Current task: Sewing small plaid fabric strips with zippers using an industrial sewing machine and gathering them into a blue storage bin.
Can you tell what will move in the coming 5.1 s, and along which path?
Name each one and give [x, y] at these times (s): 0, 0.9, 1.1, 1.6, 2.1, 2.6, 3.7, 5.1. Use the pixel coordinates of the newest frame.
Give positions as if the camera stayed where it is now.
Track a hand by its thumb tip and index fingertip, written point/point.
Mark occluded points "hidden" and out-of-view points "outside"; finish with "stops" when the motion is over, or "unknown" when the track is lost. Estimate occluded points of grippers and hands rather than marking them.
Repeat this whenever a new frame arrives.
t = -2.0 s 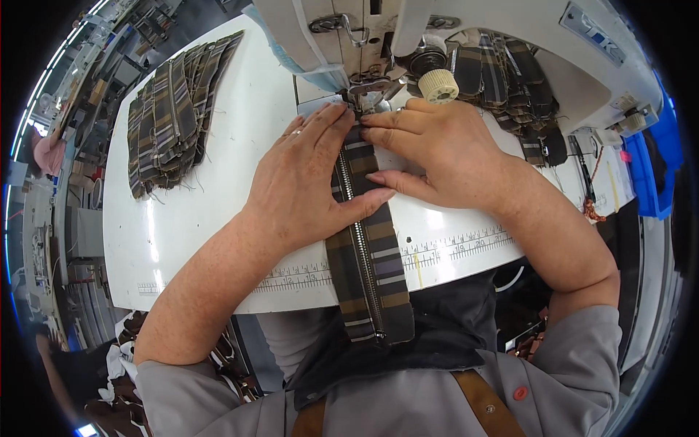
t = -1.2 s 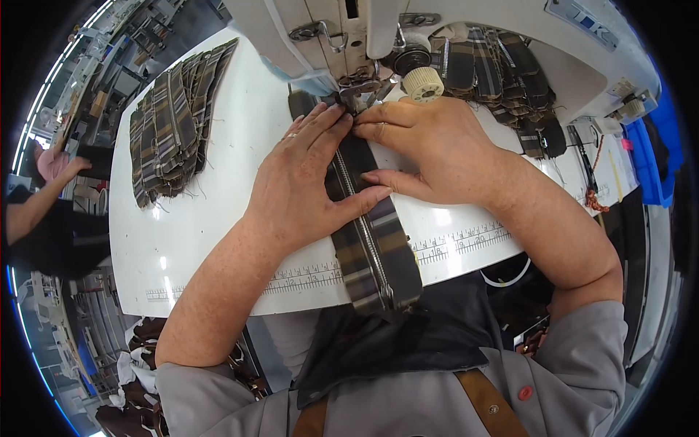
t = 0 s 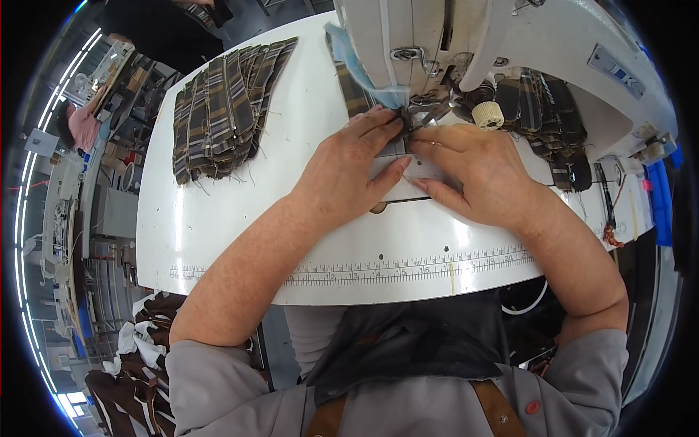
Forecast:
plaid fabric strip with zipper: [355, 90] [309, 161] [323, 258] [388, 256] [396, 236] [399, 234] [381, 118] [295, 60]
left hand: [402, 162]/[393, 124] [280, 217]/[285, 176] [251, 266]/[289, 237] [405, 231]/[405, 175] [401, 198]/[391, 138] [404, 200]/[399, 136] [403, 200]/[400, 135] [272, 91]/[280, 80]

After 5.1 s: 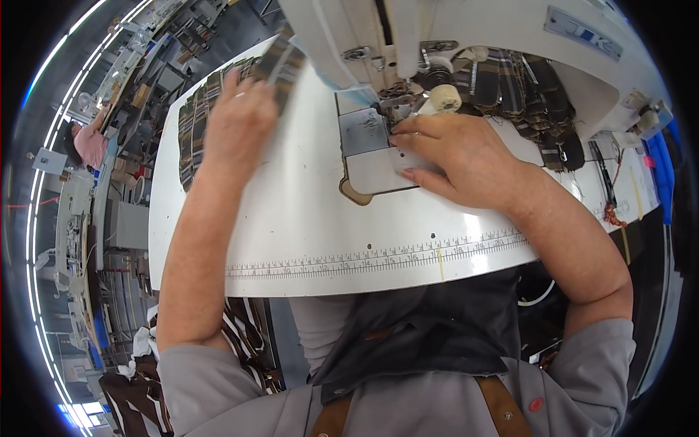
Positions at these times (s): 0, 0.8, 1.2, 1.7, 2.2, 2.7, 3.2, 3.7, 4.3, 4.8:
plaid fabric strip with zipper: [278, 71] [224, 108] stops
plaid fabric strip with zipper: hidden hidden hidden hidden [507, 75] [557, 102] [407, 265] [387, 235] [388, 227] [388, 227]
left hand: [260, 101]/[267, 91] [407, 174]/[425, 153] [403, 176]/[413, 156] [400, 172]/[409, 156] [398, 170]/[407, 154] [403, 175]/[411, 151] [421, 255]/[432, 185] [393, 222]/[380, 142] [394, 211]/[383, 131] [394, 212]/[381, 134]
right hand: [410, 171]/[403, 142] [462, 111]/[459, 83] [478, 103]/[468, 91] [486, 103]/[492, 102] [475, 98]/[480, 78] [523, 156]/[524, 142] [412, 370]/[409, 352] [409, 189]/[404, 151] [407, 187]/[406, 145] [406, 187]/[402, 143]

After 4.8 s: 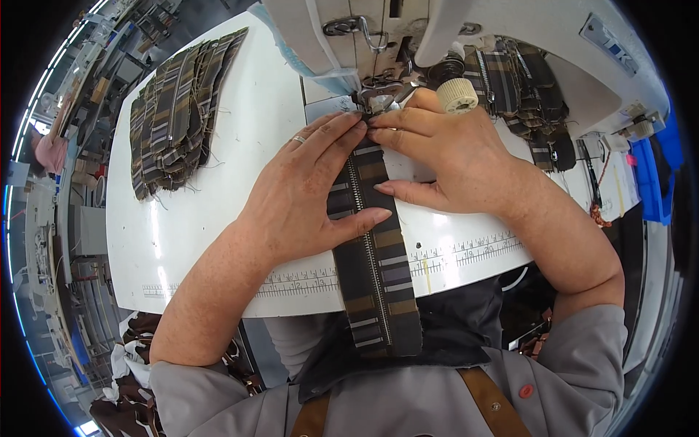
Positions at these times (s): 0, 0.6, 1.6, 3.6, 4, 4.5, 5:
plaid fabric strip with zipper: [366, 232] [360, 202] [326, 101] [365, 244] [364, 231] [362, 216] [350, 162]
left hand: [372, 213]/[358, 125] [372, 209]/[361, 122] [367, 193]/[357, 126] [373, 232]/[358, 135] [372, 216]/[352, 119] [369, 205]/[358, 117] [372, 207]/[358, 122]

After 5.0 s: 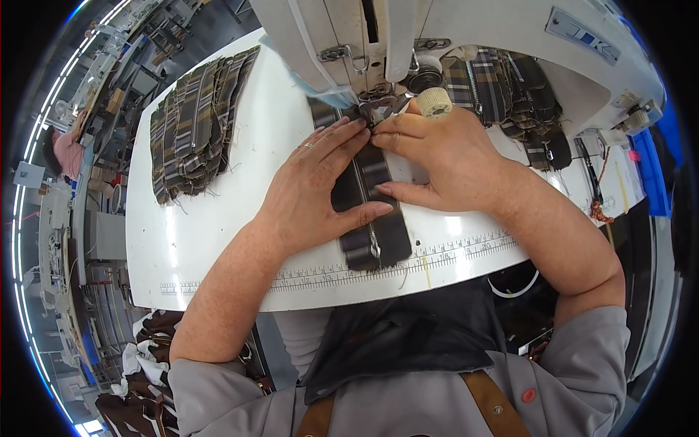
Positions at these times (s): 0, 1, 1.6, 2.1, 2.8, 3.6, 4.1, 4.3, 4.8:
plaid fabric strip with zipper: [356, 169] [312, 98] [250, 62] [194, 113] stops
plaid fabric strip with zipper: hidden hidden hidden hidden [510, 87] [506, 94] [397, 278] [363, 275] [366, 243]
left hand: [377, 211]/[362, 132] [355, 152]/[353, 120] [260, 121]/[262, 119] [300, 197]/[298, 154] [360, 212]/[372, 167] [365, 211]/[371, 167] [435, 228]/[438, 163] [400, 218]/[372, 150] [368, 176]/[359, 141]
right hand: [389, 187]/[385, 142] [387, 178]/[386, 141] [394, 171]/[390, 143] [435, 127]/[444, 120] [479, 129]/[471, 108] [480, 141]/[482, 139] [428, 368]/[432, 357] [424, 336]/[436, 320] [389, 193]/[387, 156]

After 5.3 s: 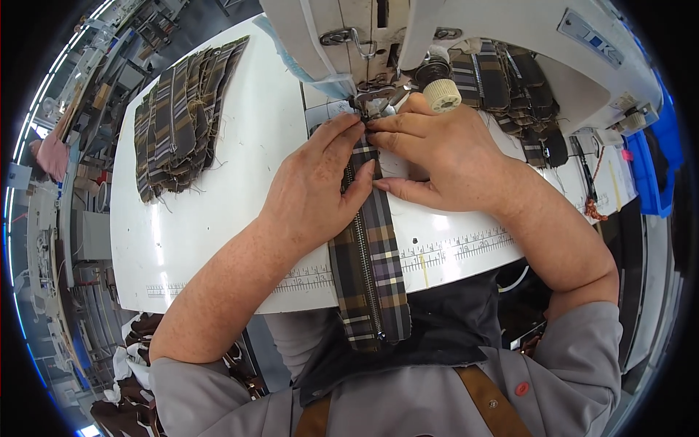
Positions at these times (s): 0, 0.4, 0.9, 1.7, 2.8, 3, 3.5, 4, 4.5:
plaid fabric strip with zipper: [362, 232] [360, 213] [351, 159] [310, 68] [291, 81] [281, 68] [272, 217] [350, 257] [352, 234]
left hand: [363, 168]/[358, 128] [363, 163]/[357, 122] [373, 167]/[361, 125] [370, 158]/[358, 123] [307, 170]/[277, 126] [347, 141]/[330, 109] [214, 276]/[231, 238] [371, 230]/[360, 205] [375, 187]/[352, 132]
right hand: [385, 182]/[382, 139] [386, 183]/[382, 137] [388, 185]/[379, 136] [385, 181]/[382, 139] [386, 174]/[381, 140] [385, 167]/[381, 138] [392, 153]/[392, 131] [388, 180]/[375, 153] [386, 168]/[381, 138]

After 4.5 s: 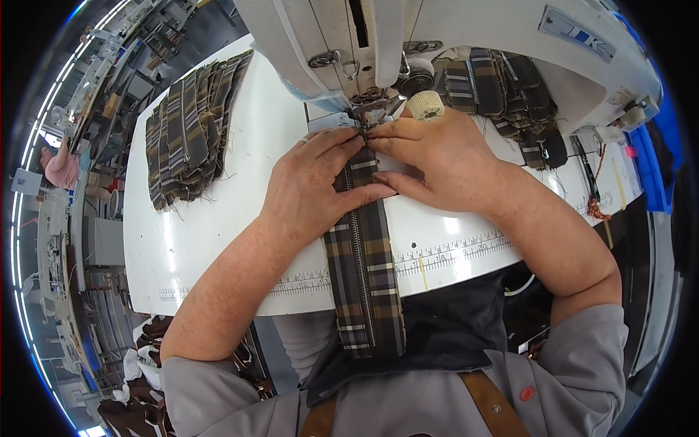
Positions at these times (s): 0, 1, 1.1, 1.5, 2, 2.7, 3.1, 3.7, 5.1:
plaid fabric strip with zipper: [357, 240] [355, 185] [352, 171] [337, 120] [318, 111] [299, 103] [291, 168] [201, 112] [232, 93]
left hand: [379, 194]/[355, 142] [376, 183]/[353, 129] [376, 183]/[354, 129] [376, 181]/[356, 131] [372, 175]/[352, 129] [363, 192]/[332, 142] [347, 310]/[332, 236] [197, 150]/[213, 122] [187, 124]/[195, 111]
right hand: [388, 177]/[383, 147] [390, 165]/[379, 147] [390, 165]/[379, 148] [391, 164]/[379, 146] [392, 165]/[381, 149] [395, 165]/[384, 148] [395, 160]/[382, 145] [396, 160]/[381, 144] [198, 108]/[222, 97]

